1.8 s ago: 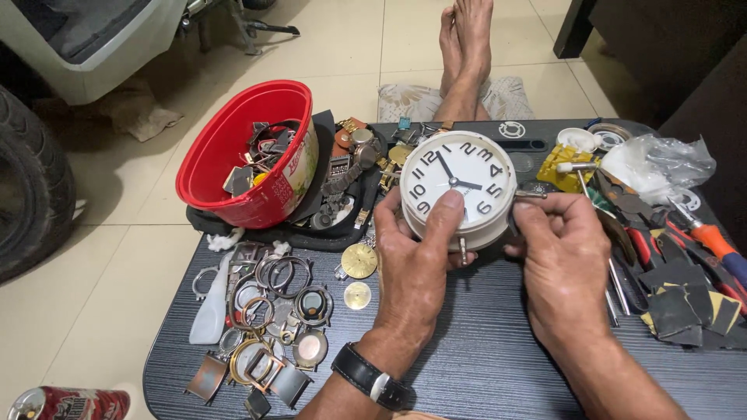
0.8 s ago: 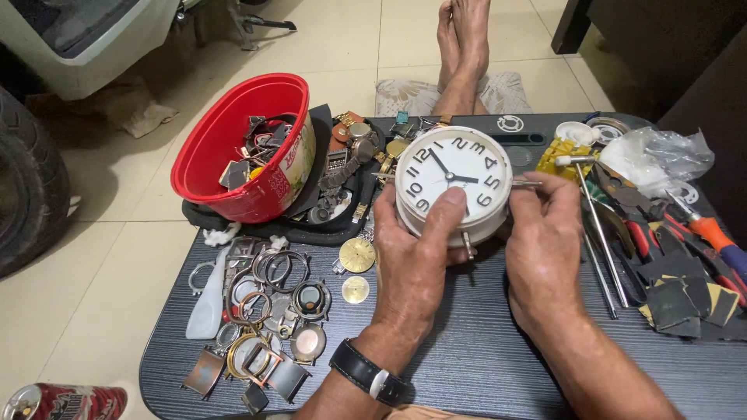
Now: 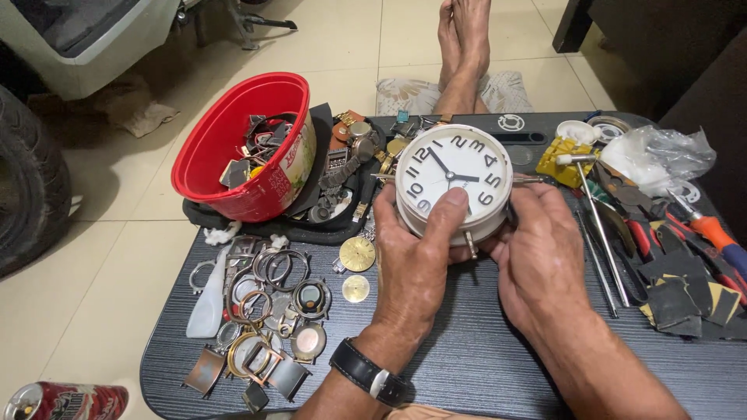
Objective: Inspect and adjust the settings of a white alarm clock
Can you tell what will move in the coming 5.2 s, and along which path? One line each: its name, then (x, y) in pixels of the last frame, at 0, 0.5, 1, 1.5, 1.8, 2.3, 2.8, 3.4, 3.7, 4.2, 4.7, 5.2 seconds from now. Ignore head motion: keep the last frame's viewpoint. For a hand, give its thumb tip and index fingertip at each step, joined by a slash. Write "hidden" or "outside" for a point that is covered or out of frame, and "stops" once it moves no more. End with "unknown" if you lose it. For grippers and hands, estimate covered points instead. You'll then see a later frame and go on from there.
white alarm clock: (453, 181) (455, 180) (463, 184) (464, 187) (454, 187) (468, 192) (462, 188) (453, 185) (448, 182) (450, 184) (451, 185) (467, 184)
small dark sandpaper piece: (511, 216) (519, 215) (527, 215) hidden hidden hidden hidden (519, 210) (520, 204) (516, 214) hidden hidden
left hand: (456, 203)/(407, 177) (450, 197)/(413, 179) (437, 194)/(407, 187) (440, 199)/(422, 181) (425, 195)/(419, 186) (437, 200)/(428, 191) (451, 205)/(419, 181) (442, 200)/(411, 187) (432, 195)/(407, 189) (428, 197)/(417, 189) (441, 201)/(414, 192) (439, 200)/(415, 184)
right hand: (514, 189)/(502, 183) (529, 167)/(495, 170) (528, 185)/(510, 169) (542, 181)/(497, 170) (523, 192)/(495, 181) (545, 165)/(509, 173) (540, 187)/(524, 195) (522, 218)/(526, 185) (540, 191)/(536, 178) (521, 187)/(514, 183) (519, 194)/(489, 180) (533, 193)/(497, 175)

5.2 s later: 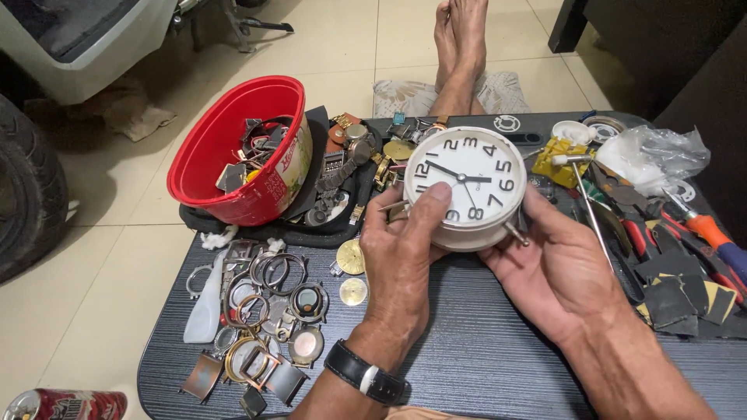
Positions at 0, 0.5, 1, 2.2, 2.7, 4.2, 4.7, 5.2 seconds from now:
left hand: (436, 200)/(413, 183) (446, 205)/(398, 176) (442, 201)/(405, 170) (451, 207)/(415, 164) (447, 206)/(417, 166) (464, 212)/(432, 176) (464, 213)/(428, 173) (454, 209)/(429, 179)
right hand: (531, 192)/(495, 174) (538, 189)/(501, 176) (533, 189)/(508, 174) (551, 182)/(520, 182) (547, 184)/(508, 175) (541, 192)/(521, 178) (545, 186)/(541, 188) (540, 203)/(531, 191)

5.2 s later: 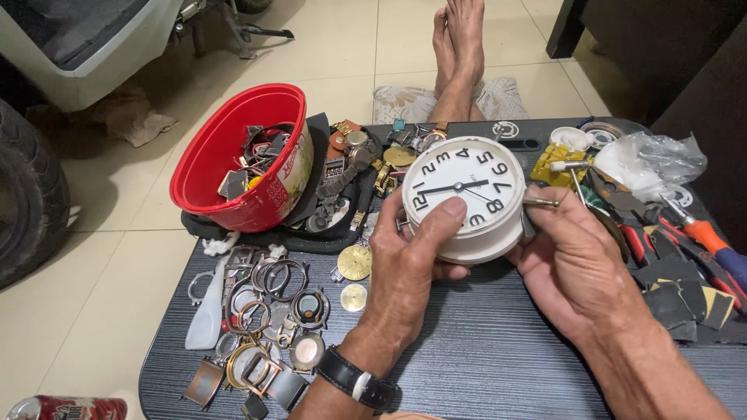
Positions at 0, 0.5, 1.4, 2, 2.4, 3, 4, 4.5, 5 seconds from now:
white alarm clock: (462, 194) (460, 192) (483, 210) (477, 205) (484, 211) (475, 196) (465, 206) (470, 201) (463, 197)
small dark sandpaper piece: (528, 226) (521, 230) hidden hidden hidden (543, 215) hidden hidden hidden
left hand: (452, 213)/(428, 183) (458, 216)/(418, 185) (469, 234)/(436, 184) (464, 227)/(437, 187) (471, 235)/(438, 185) (442, 210)/(430, 202) (444, 221)/(426, 180) (452, 221)/(417, 185) (445, 214)/(419, 179)
right hand: (538, 207)/(529, 195) (528, 207)/(511, 186) (545, 177)/(526, 176) (550, 178)/(535, 184) (551, 185)/(531, 186) (549, 200)/(532, 191) (542, 193)/(511, 186) (542, 183)/(529, 187) (542, 185)/(535, 202)

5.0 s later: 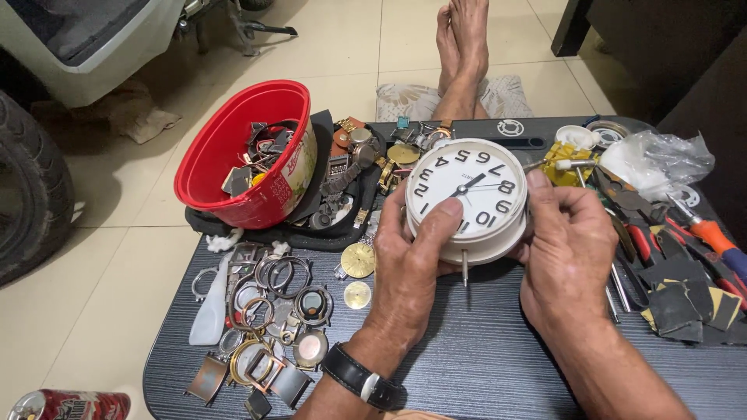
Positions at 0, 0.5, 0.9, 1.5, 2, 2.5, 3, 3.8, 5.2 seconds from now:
white alarm clock: (466, 195) (461, 194) (458, 192) (469, 202) (464, 199) (461, 195) (462, 194) (479, 198) (492, 214)
small dark sandpaper piece: hidden hidden hidden hidden (527, 222) hidden hidden hidden (557, 192)
left hand: (448, 211)/(421, 177) (451, 211)/(414, 173) (454, 210)/(404, 173) (453, 218)/(420, 176) (449, 215)/(418, 176) (446, 212)/(414, 181) (452, 214)/(411, 183) (468, 216)/(407, 173) (471, 227)/(444, 188)
right hand: (546, 182)/(538, 200) (530, 188)/(532, 201) (526, 201)/(516, 200) (533, 189)/(535, 178) (530, 191)/(532, 174) (536, 178)/(497, 174) (528, 191)/(509, 178) (544, 184)/(528, 171) (549, 166)/(515, 168)

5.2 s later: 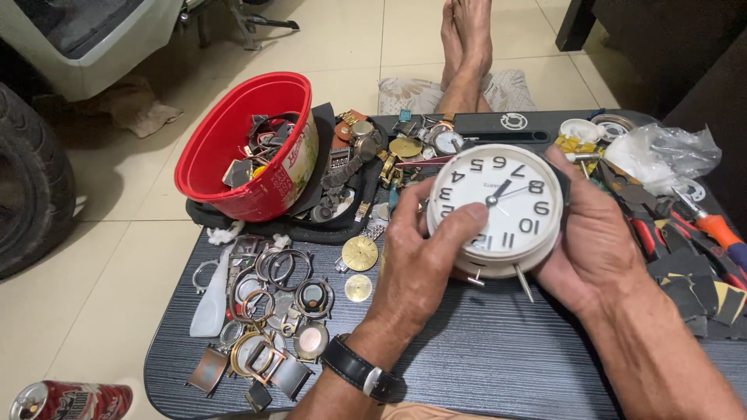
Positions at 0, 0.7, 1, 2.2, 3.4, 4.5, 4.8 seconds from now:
white alarm clock: (495, 205) (485, 194) (483, 195) (465, 180) (457, 173) (458, 182) (465, 182)
left hand: (474, 217)/(446, 180) (463, 206)/(436, 178) (463, 206)/(436, 178) (440, 196)/(413, 178) (444, 197)/(406, 179) (446, 199)/(427, 180) (451, 197)/(428, 179)
right hand: (554, 156)/(519, 159) (553, 162)/(506, 160) (547, 189)/(521, 162) (545, 176)/(540, 191) (526, 186)/(521, 173) (535, 189)/(522, 177) (552, 178)/(544, 173)

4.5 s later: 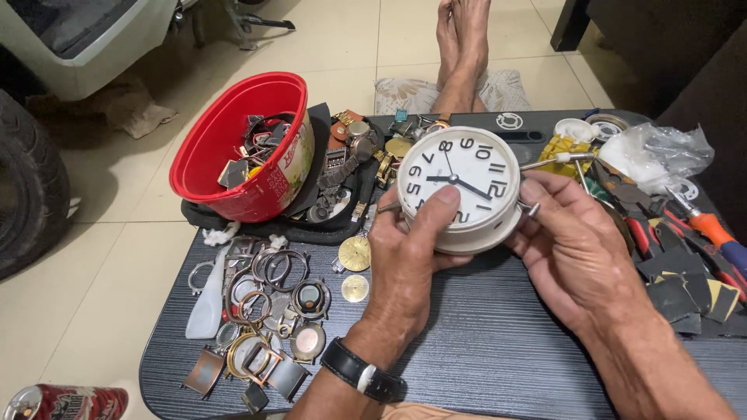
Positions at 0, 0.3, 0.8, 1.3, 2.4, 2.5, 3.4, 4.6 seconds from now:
white alarm clock: (458, 183) (464, 183) (474, 187) (470, 189) (451, 175) (457, 176) (472, 184) (462, 187)
small dark sandpaper piece: hidden hidden (538, 207) (529, 221) (505, 214) (514, 212) hidden hidden
left hand: (445, 200)/(426, 181) (451, 198)/(427, 180) (464, 207)/(427, 172) (466, 210)/(419, 172) (441, 196)/(405, 186) (447, 198)/(409, 186) (452, 204)/(418, 187) (439, 195)/(422, 181)
right hand: (534, 190)/(521, 178) (551, 180)/(543, 174) (550, 179)/(530, 178) (545, 178)/(521, 170) (523, 195)/(517, 202) (530, 189)/(518, 193) (547, 188)/(537, 186) (535, 189)/(532, 179)

